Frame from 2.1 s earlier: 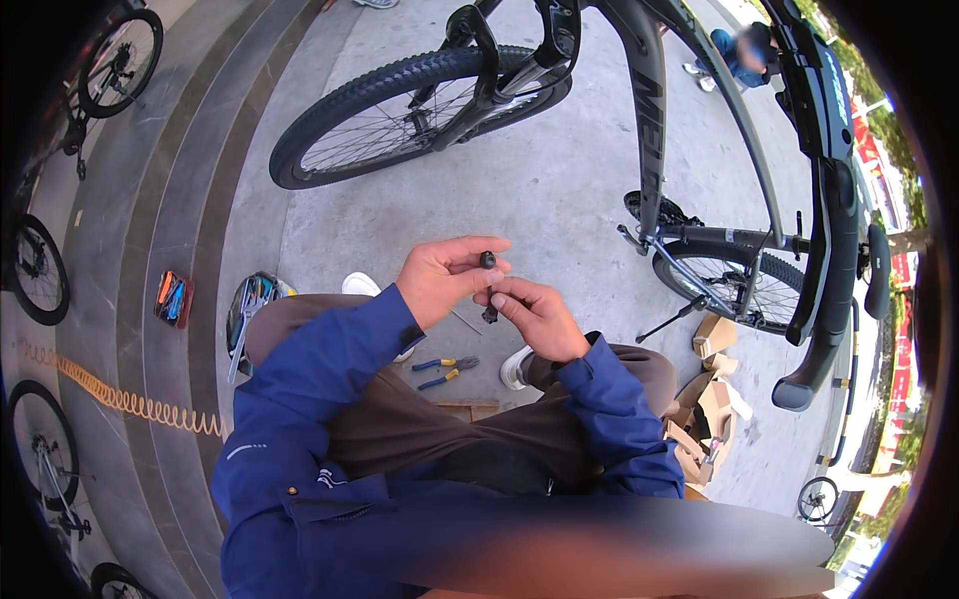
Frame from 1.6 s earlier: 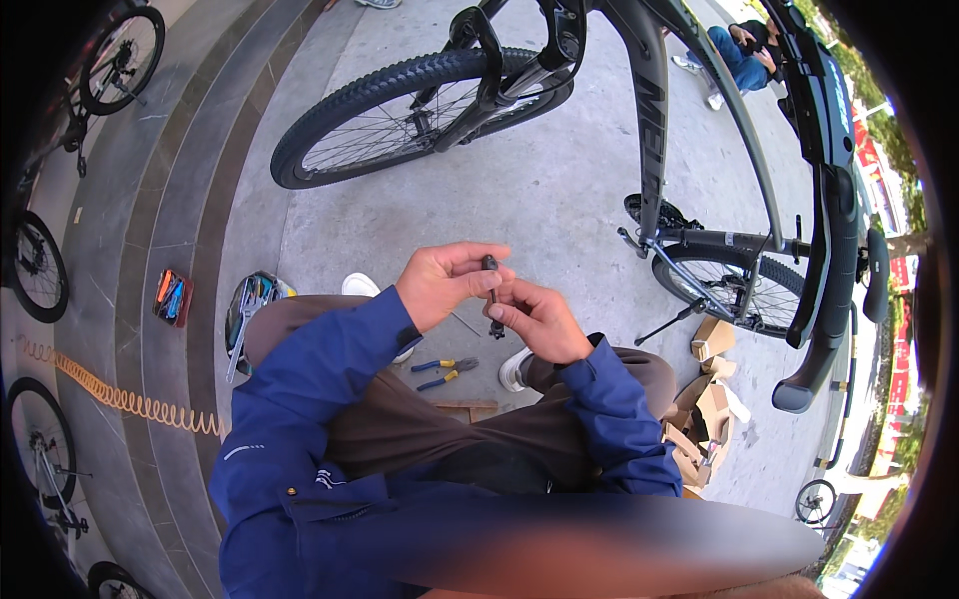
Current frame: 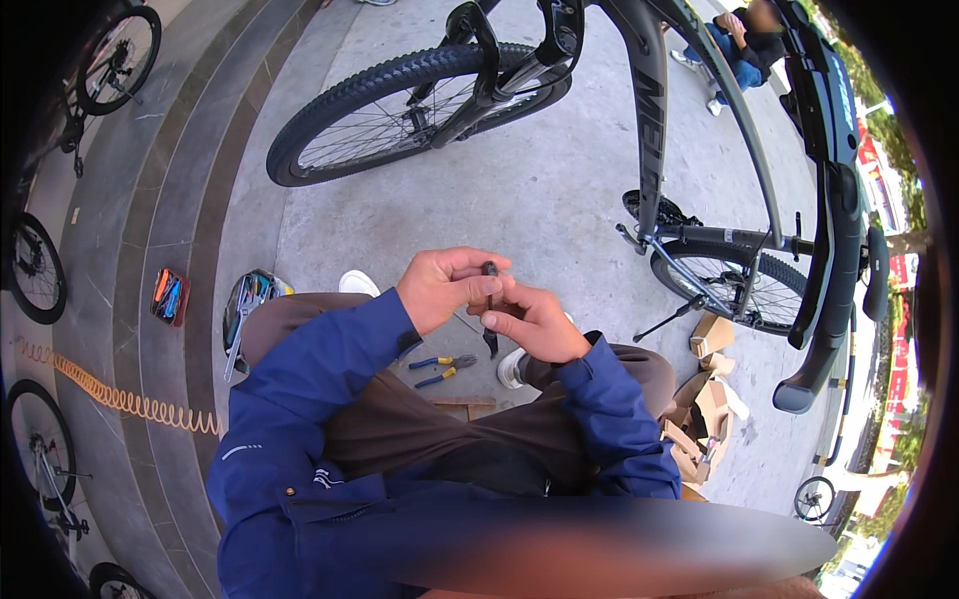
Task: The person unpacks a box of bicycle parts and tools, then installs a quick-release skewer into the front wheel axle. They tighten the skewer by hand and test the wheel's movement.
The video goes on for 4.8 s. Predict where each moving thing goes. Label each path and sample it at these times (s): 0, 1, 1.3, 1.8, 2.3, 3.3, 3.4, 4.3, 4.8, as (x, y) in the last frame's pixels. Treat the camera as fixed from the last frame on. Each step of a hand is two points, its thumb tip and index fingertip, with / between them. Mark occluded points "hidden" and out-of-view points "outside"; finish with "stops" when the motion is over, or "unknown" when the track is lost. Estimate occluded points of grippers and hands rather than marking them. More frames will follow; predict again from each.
quick-release skewer with black lever: (490, 305) (490, 311) (481, 307) (485, 313) (488, 314) (485, 297) (485, 297) (480, 255) (496, 258)
small black skewer nut: (490, 270) (493, 272) (489, 270) (488, 270) (488, 271) (473, 247) (473, 245) (443, 209) (448, 225)
left hand: (492, 286)/(504, 268) (496, 288)/(505, 270) (495, 287)/(500, 269) (492, 284)/(498, 266) (494, 284)/(499, 264) (482, 263)/(485, 242) (479, 259)/(482, 238) (455, 218)/(452, 202) (461, 236)/(461, 217)
right hand: (485, 319)/(479, 310) (484, 320)/(481, 314) (479, 326)/(489, 321) (482, 325)/(481, 314) (479, 326)/(482, 318) (481, 316)/(483, 319) (483, 315)/(482, 316) (499, 279)/(486, 282) (514, 275)/(523, 265)

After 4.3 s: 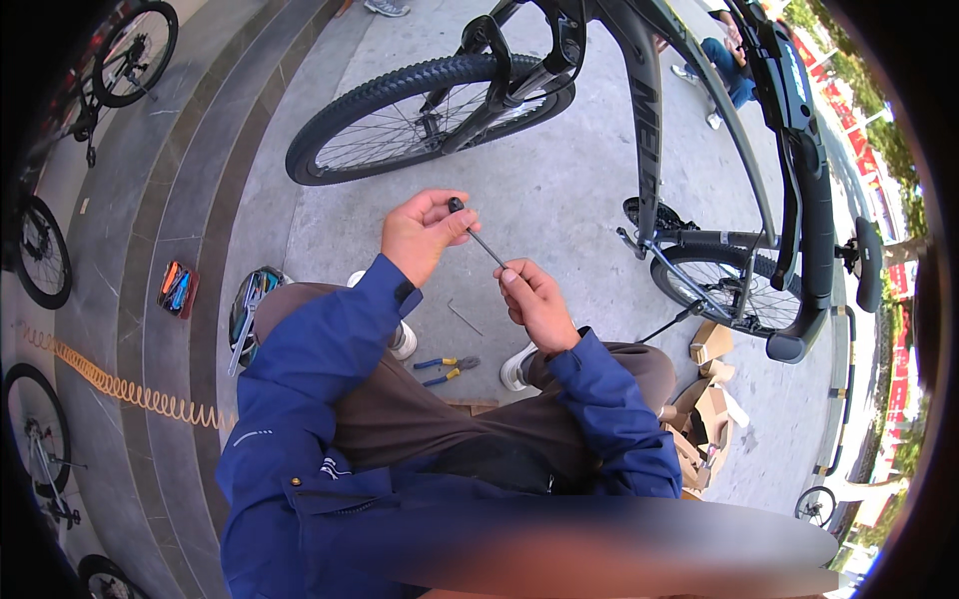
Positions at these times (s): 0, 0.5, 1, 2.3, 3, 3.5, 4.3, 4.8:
quick-release skewer with black lever: (489, 250) (504, 252) (503, 253) (562, 201) (566, 291) (562, 256) (548, 179) (405, 239)
bicycle front wheel with knobby black tire: (427, 118) (427, 118) (427, 118) (427, 118) (427, 118) (437, 114) (443, 127) (469, 130)
left hand: (467, 214)/(463, 199) (472, 230)/(472, 214) (468, 226)/(467, 208) (436, 208)/(436, 225) (363, 195)/(338, 158) (346, 156)/(353, 134) (391, 111)/(406, 99) (394, 104)/(418, 93)
right hand: (506, 273)/(494, 277) (521, 269)/(529, 259) (526, 272)/(531, 263) (580, 175)/(562, 201) (612, 247)/(588, 245) (578, 208)/(548, 209) (529, 130)/(544, 166) (392, 233)/(389, 236)

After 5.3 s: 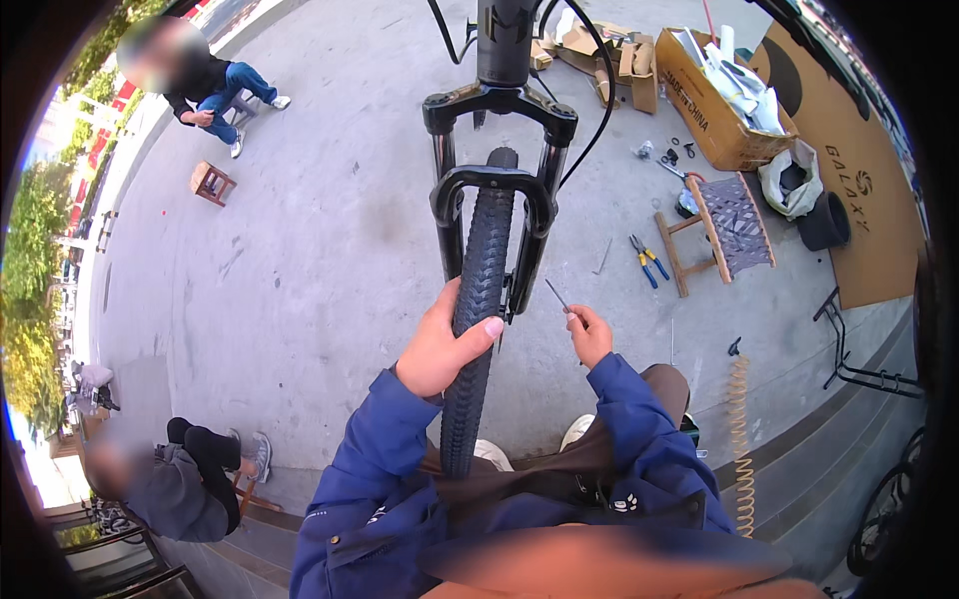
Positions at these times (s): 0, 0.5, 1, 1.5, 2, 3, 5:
quick-release skewer with black lever: (560, 299) (534, 320) (528, 318) (512, 311) (515, 311) (543, 297) (541, 295)
bicycle front wheel with knobby black tire: (479, 307) (477, 323) (479, 323) (483, 322) (486, 329) stops
left hand: (499, 321)/(483, 281) (490, 310)/(485, 282) (483, 305)/(476, 288) (433, 292)/(448, 283) (415, 320)/(414, 312) (458, 298)/(456, 294) (459, 296)/(462, 286)
right hand: (569, 313)/(566, 307) (553, 325)/(554, 325) (545, 324)/(544, 323) (520, 314)/(524, 311) (527, 309)/(528, 308) (555, 289)/(552, 288) (553, 291)/(550, 290)

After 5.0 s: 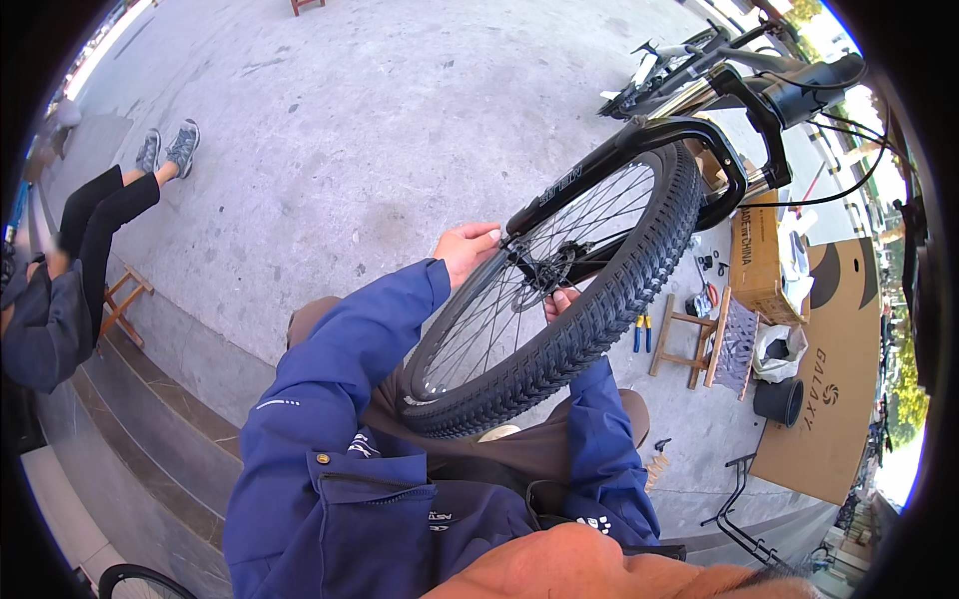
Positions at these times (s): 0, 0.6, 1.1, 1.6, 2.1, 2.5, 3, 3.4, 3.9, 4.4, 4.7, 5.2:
right hand: (565, 293)/(560, 291) (563, 293)/(557, 293) (555, 300)/(552, 291) (563, 293)/(557, 290) (561, 293)/(556, 290) (564, 293)/(559, 291) (565, 294)/(558, 292) (562, 293)/(558, 291) (555, 289)/(546, 289) (544, 307)/(552, 288) (554, 296)/(557, 294) (540, 305)/(551, 294)

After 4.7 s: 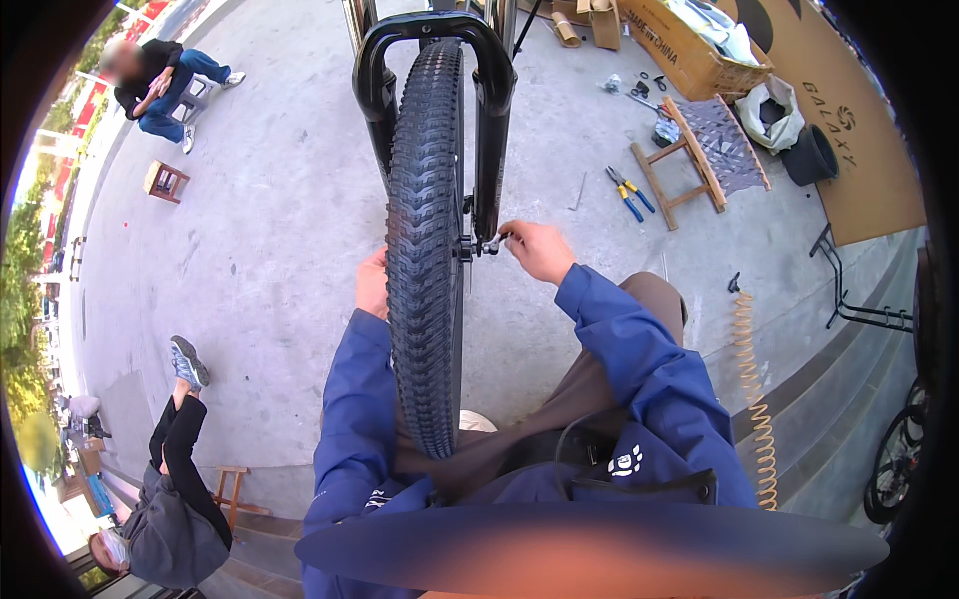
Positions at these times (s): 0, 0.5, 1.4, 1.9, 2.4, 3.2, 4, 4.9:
right hand: (505, 248)/(508, 242) (500, 264)/(505, 245) (500, 258)/(502, 245) (501, 263)/(501, 254) (509, 249)/(522, 254) (531, 268)/(512, 255) (511, 269)/(516, 265) (498, 271)/(514, 273)

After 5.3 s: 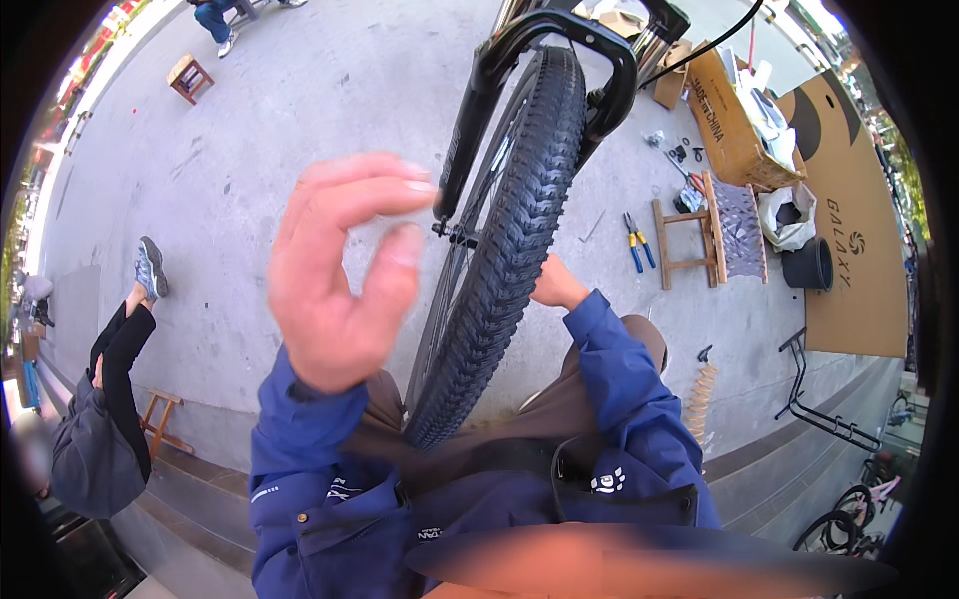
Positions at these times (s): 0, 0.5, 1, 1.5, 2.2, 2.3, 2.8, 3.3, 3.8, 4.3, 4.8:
left hand: (401, 230)/(407, 199) (691, 373)/(720, 373) (565, 204)/(603, 203) (427, 153)/(432, 128) (433, 224)/(437, 220) (437, 226)/(439, 220) (437, 226)/(440, 221) (428, 226)/(430, 223) (428, 233)/(426, 220) (427, 228)/(431, 223) (437, 221)/(439, 222)
right hand: (504, 275)/(518, 280) (520, 282)/(529, 286) (515, 279)/(514, 280) (510, 280)/(511, 273) (553, 242)/(546, 235) (553, 247)/(542, 240) (530, 251)/(529, 263) (523, 256)/(534, 267) (522, 249)/(514, 256) (517, 247)/(510, 255) (519, 251)/(519, 263)

